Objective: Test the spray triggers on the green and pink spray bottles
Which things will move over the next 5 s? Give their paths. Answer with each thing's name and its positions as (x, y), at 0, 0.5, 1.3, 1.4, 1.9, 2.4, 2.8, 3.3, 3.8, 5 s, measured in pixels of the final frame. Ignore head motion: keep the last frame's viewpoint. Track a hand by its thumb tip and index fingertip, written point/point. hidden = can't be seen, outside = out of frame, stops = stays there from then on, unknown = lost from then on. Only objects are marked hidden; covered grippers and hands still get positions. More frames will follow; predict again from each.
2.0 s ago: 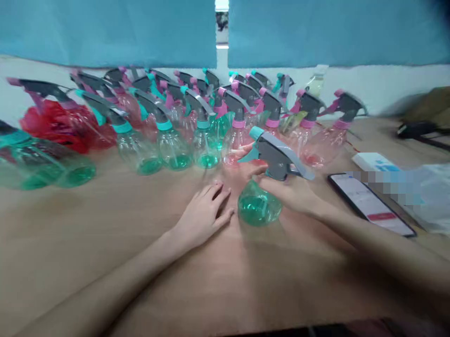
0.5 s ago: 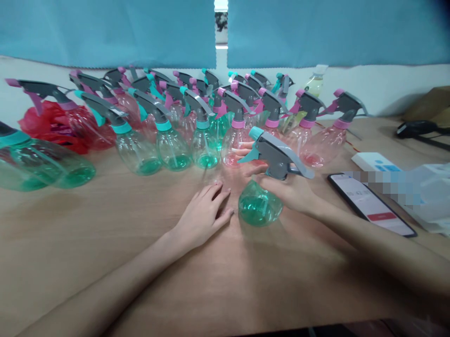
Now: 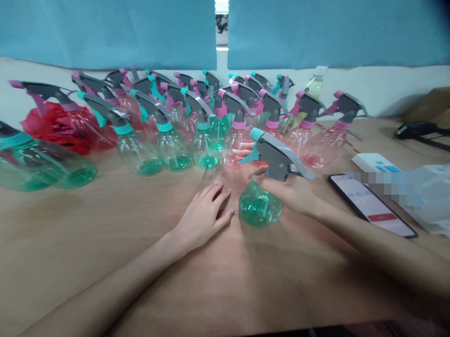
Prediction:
right hand: (256, 179)/(239, 161) (254, 176)/(252, 175) (255, 177)/(254, 173) (255, 178)/(253, 173) (256, 177)/(255, 174) (258, 177)/(254, 176) (257, 177)/(254, 172) (257, 179)/(253, 178) (254, 181)/(245, 178) (254, 181)/(246, 178)

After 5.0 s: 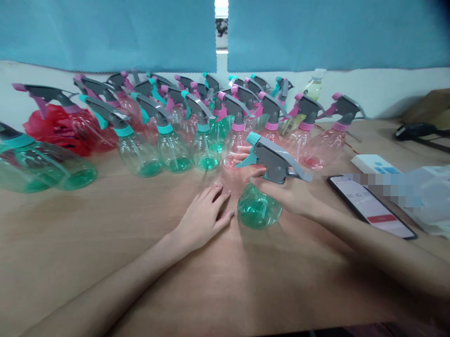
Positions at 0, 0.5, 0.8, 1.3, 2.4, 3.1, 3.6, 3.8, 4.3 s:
green spray bottle with grey and teal trigger: (264, 190) (264, 190) (264, 190) (264, 190) (264, 189) (263, 188) (223, 201) (180, 209) (85, 204)
left hand: (232, 211)/(231, 194) (232, 211)/(230, 193) (232, 211)/(231, 194) (233, 211)/(231, 194) (232, 211)/(230, 193) (233, 210)/(231, 194) (220, 235)/(214, 194) (193, 245)/(176, 194) (101, 234)/(72, 197)
right hand: (254, 182)/(245, 179) (255, 182)/(248, 178) (257, 180)/(251, 179) (256, 180)/(247, 171) (255, 180)/(236, 164) (253, 179)/(235, 156) (196, 189)/(198, 184) (130, 204)/(141, 189) (34, 224)/(61, 196)

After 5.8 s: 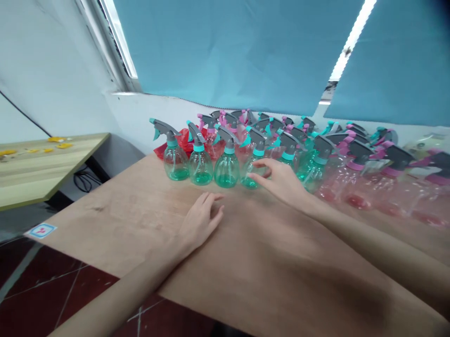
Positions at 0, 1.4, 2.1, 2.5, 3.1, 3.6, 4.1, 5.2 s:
green spray bottle with grey and teal trigger: (255, 164) (277, 210) (402, 241) (388, 216) (399, 211) (408, 212) (407, 223) (407, 222)
left hand: (221, 207)/(224, 201) (290, 250)/(278, 204) (423, 287)/(397, 222) (384, 249)/(374, 214) (340, 225)/(332, 211) (339, 226)/(331, 213) stops
right hand: (250, 173)/(251, 164) (273, 226)/(288, 206) (417, 228)/(397, 203) (415, 202)/(404, 185) (410, 194)/(420, 197) (423, 195)/(424, 194) (413, 207)/(399, 195) (406, 206)/(404, 205)

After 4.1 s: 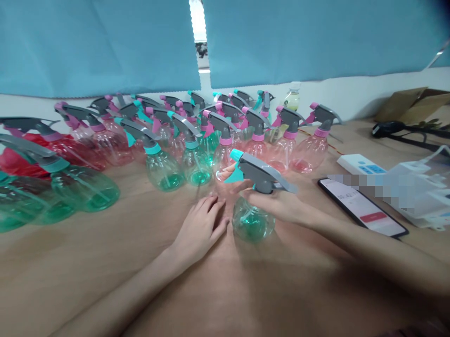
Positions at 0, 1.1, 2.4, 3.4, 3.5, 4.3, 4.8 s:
right hand: (244, 194)/(233, 185) (239, 195)/(234, 196) (244, 195)/(234, 191) (243, 195)/(235, 194) (244, 196)/(241, 197) (241, 193)/(247, 200) (237, 196)/(245, 200)

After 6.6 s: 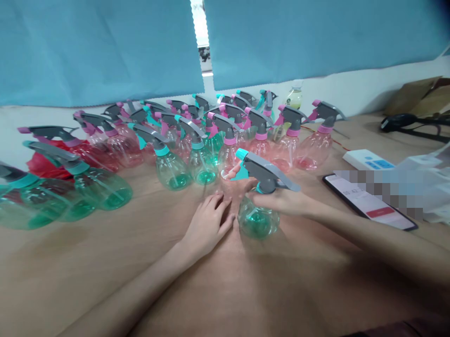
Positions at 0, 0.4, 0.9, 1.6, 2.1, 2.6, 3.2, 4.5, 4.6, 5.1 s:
right hand: (252, 197)/(242, 197) (252, 196)/(246, 189) (251, 196)/(226, 174) (248, 195)/(231, 184) (249, 197)/(224, 173) unknown

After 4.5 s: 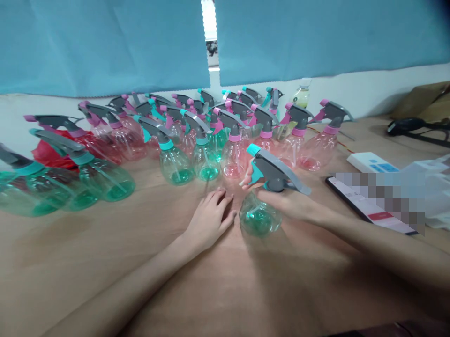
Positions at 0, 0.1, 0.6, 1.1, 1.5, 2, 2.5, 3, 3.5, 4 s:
right hand: (254, 191)/(248, 178) (253, 191)/(249, 179) (254, 192)/(233, 176) (253, 192)/(239, 189) (251, 191)/(237, 181) (252, 191)/(238, 188) (249, 190)/(234, 176) (249, 189)/(234, 175) (250, 190)/(246, 177) (251, 191)/(233, 177)

